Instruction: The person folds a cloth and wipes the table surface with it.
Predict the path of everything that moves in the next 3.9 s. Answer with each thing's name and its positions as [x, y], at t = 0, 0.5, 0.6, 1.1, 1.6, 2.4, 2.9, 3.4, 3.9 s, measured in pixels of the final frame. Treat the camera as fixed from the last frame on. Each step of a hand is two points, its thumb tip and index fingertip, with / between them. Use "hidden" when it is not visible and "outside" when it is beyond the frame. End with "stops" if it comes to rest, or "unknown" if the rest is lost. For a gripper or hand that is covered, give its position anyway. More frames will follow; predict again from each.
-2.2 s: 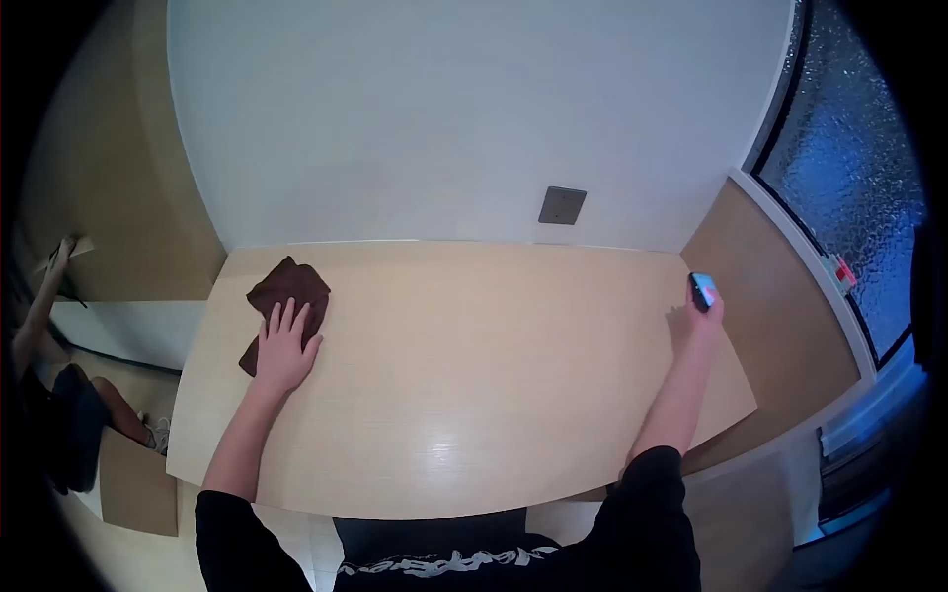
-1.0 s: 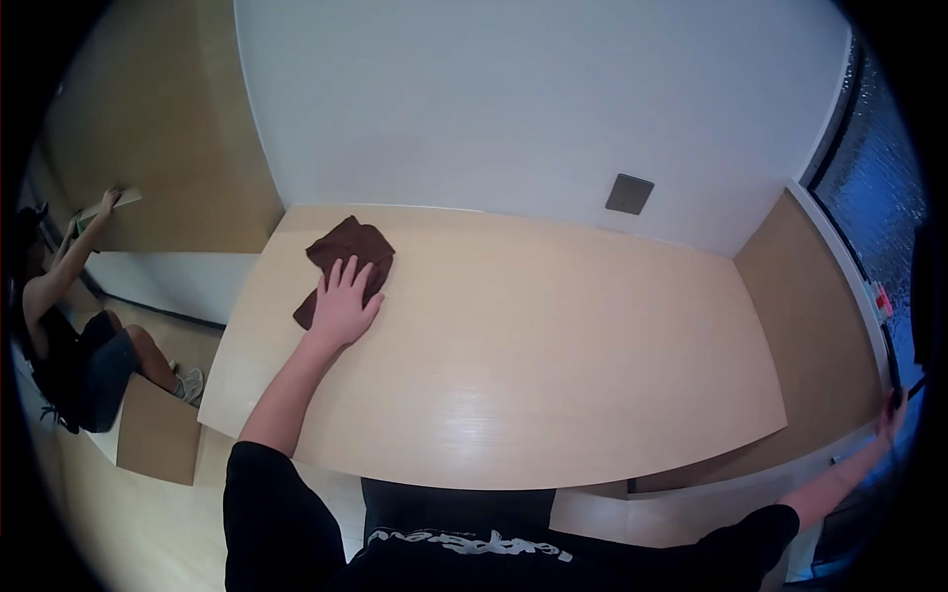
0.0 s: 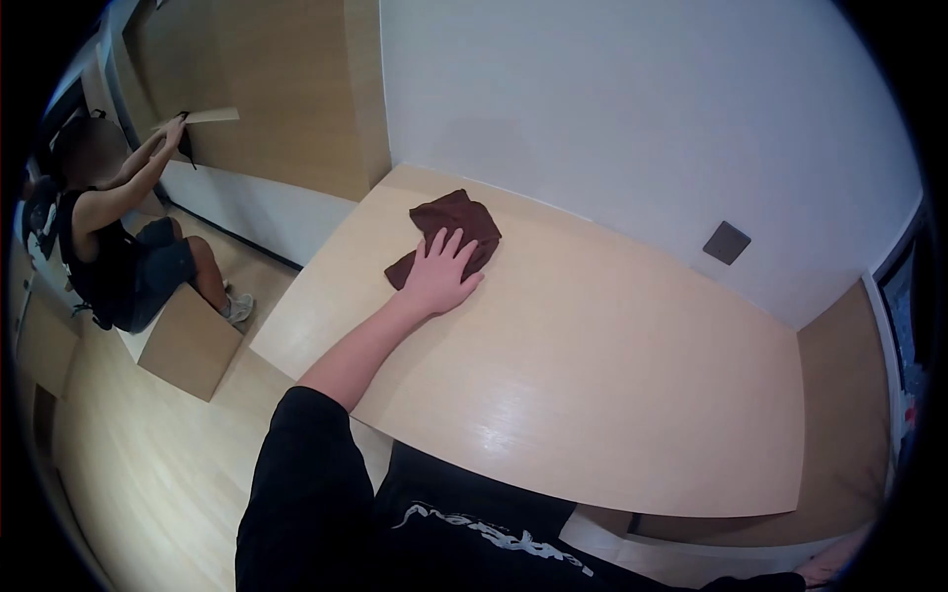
brown cloth: [450, 235] [450, 235] [450, 235] [450, 235] [450, 235] [457, 238] [495, 260] [610, 128] [572, 362]
left hand: [478, 277]/[470, 241] [473, 200]/[470, 171] [265, 143]/[263, 61] unknown

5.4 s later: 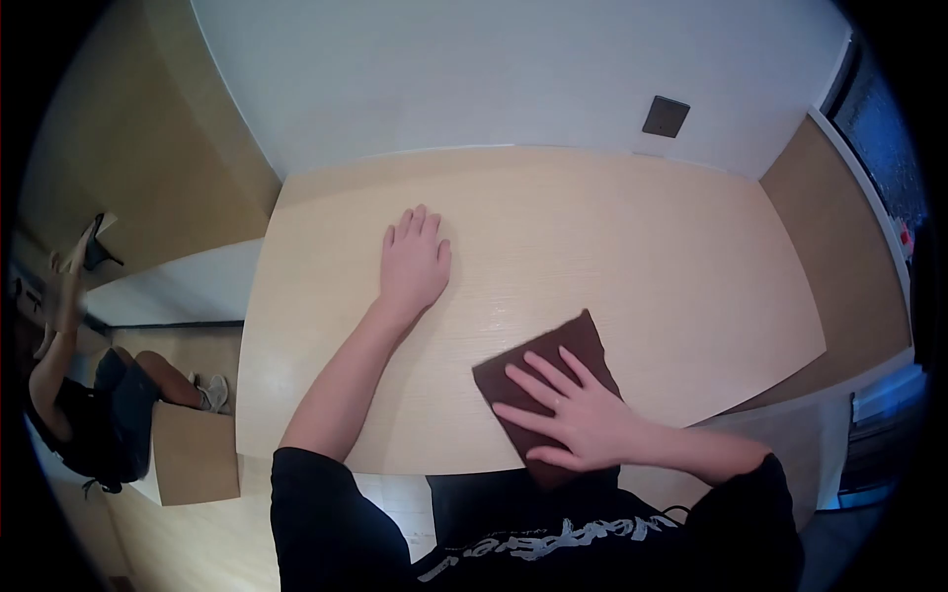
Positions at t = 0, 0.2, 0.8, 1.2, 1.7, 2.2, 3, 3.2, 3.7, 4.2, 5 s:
brown cloth: [550, 397] [541, 380] [477, 177] [471, 324] [454, 295] [439, 178] [564, 399] [544, 292] [543, 175] [585, 382] [543, 175]
left hand: [440, 241]/[431, 216] [431, 241]/[428, 223] [403, 222]/[401, 215] [389, 216]/[394, 210] [374, 210]/[381, 203] [374, 208]/[385, 204] [409, 235]/[403, 213] [430, 251]/[412, 220] [457, 257]/[436, 222] [444, 254]/[426, 222] [440, 258]/[424, 224]
right hand: [531, 453]/[500, 405] [517, 422]/[495, 367] [446, 172]/[456, 149] [441, 356]/[428, 303] [437, 329]/[421, 277] [402, 182]/[413, 154] [533, 441]/[521, 382] [511, 318]/[508, 264] [504, 168]/[514, 149] [552, 428]/[542, 370] [512, 172]/[514, 152]

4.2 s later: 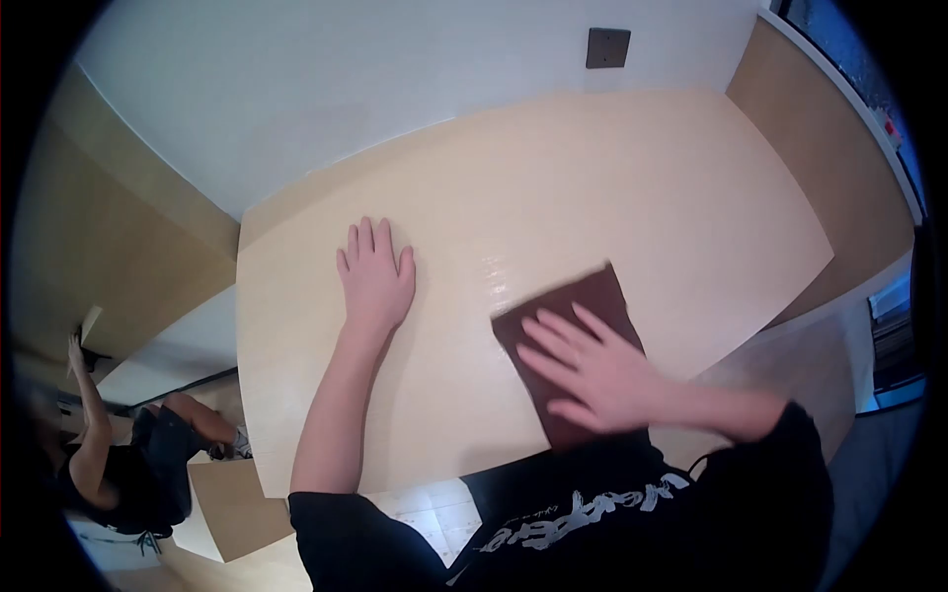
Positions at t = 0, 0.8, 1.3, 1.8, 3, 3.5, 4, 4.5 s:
brown cloth: [572, 357] [489, 143] [500, 200] [480, 246] [499, 387] [431, 189] [429, 217] [453, 313]
left hand: [404, 250]/[379, 222] [401, 255]/[377, 226] [401, 250]/[376, 221] [400, 251]/[373, 225] [393, 248]/[373, 225] [376, 245]/[366, 228] [370, 238]/[356, 221] [492, 316]/[459, 284]
right hand: [554, 407]/[528, 349] [456, 146]/[454, 125] [468, 221]/[456, 180] [457, 283]/[430, 233] [503, 444]/[446, 411] [395, 213]/[386, 176] [393, 252]/[389, 202] [580, 197]/[570, 159]

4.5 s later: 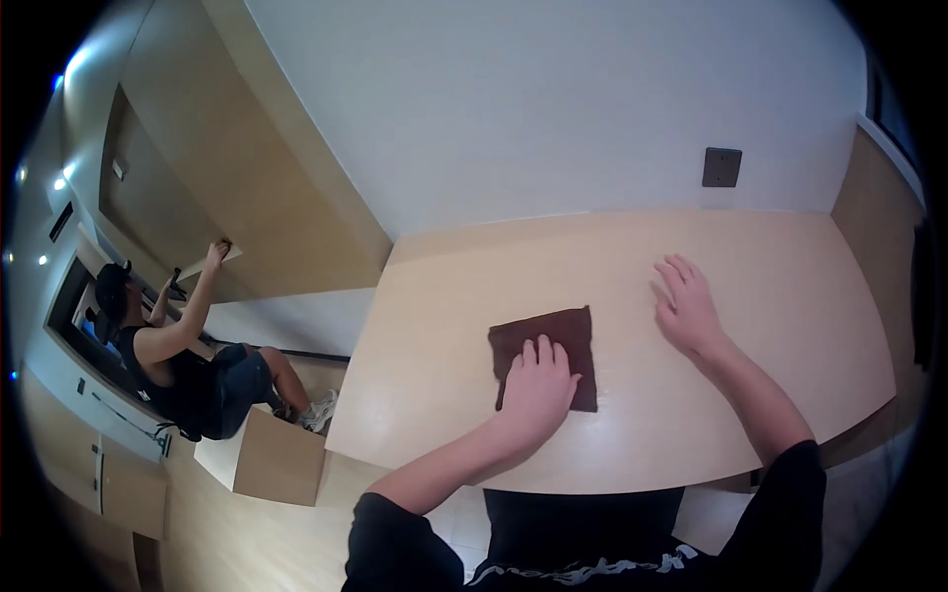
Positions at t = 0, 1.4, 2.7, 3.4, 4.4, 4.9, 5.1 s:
brown cloth: [544, 361] [529, 447] [532, 240] [527, 342] [524, 347] stops
left hand: [571, 372]/[555, 342] [555, 485]/[548, 432] [550, 234]/[529, 215] [543, 377]/[534, 328] [512, 311]/[507, 301] [508, 313]/[502, 302] [504, 311]/[497, 302]
right hand: [665, 299]/[664, 267] [676, 301]/[676, 280] stops

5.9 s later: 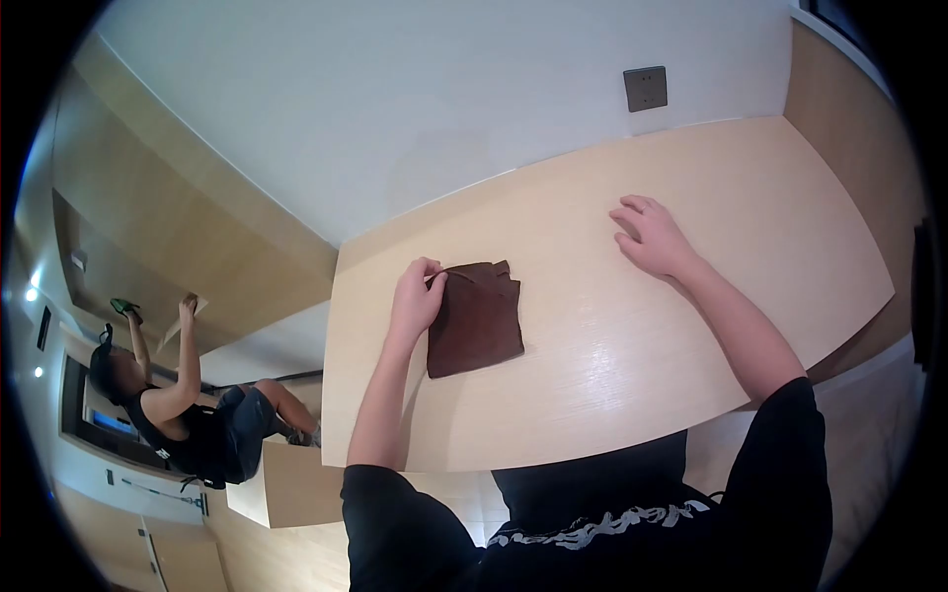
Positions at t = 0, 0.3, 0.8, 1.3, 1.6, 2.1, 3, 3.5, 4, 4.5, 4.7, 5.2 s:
brown cloth: [476, 320] [476, 323] [484, 313] [470, 243] [466, 222] [466, 314] [474, 273] [467, 224] [473, 399] [469, 398] [463, 361] [437, 239]
left hand: [444, 274]/[438, 270] [464, 279]/[455, 273] [508, 315]/[500, 289] [494, 235]/[478, 211] [488, 209]/[469, 192] [499, 318]/[486, 273] [503, 273]/[492, 238] [493, 213]/[475, 193] [506, 445]/[497, 398] [501, 420]/[486, 376] [496, 374]/[476, 329] [460, 231]/[444, 211]
right hand: [622, 237]/[618, 215] [623, 239]/[621, 217] [624, 238]/[621, 219] [622, 232]/[619, 213] [622, 232]/[619, 214] [614, 218]/[611, 201] [621, 225]/[618, 206] stops

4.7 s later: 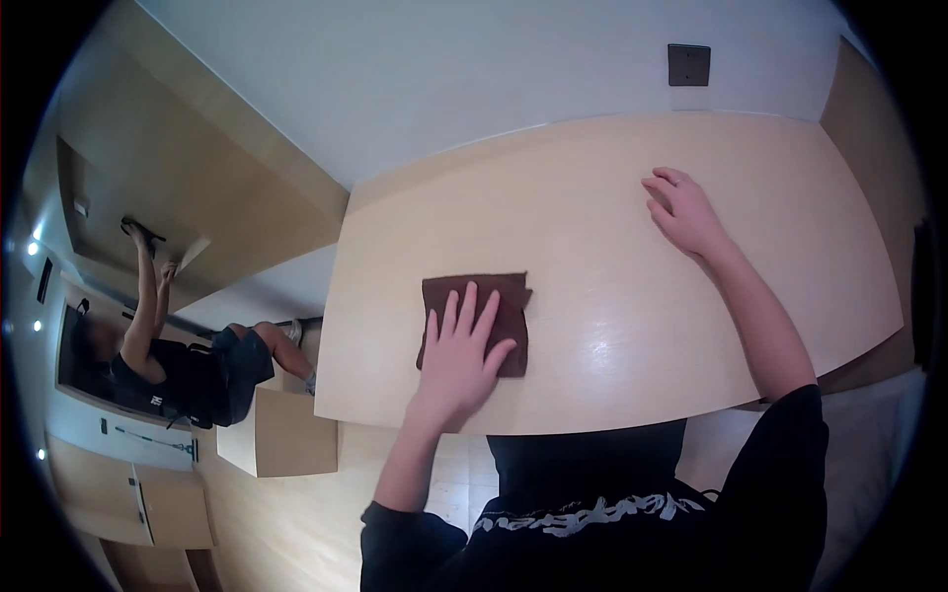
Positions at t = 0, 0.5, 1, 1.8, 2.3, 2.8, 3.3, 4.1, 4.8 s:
brown cloth: [474, 326] [454, 190] [453, 189] [436, 373] [426, 213] [422, 188] [413, 369] [402, 205] [398, 259]
left hand: [508, 343]/[491, 292] [480, 184]/[464, 161] [476, 192]/[458, 168] [468, 400]/[450, 354] [453, 215]/[440, 188] [441, 186]/[425, 166] [438, 413]/[424, 365] [424, 197]/[407, 179] [425, 280]/[403, 245]

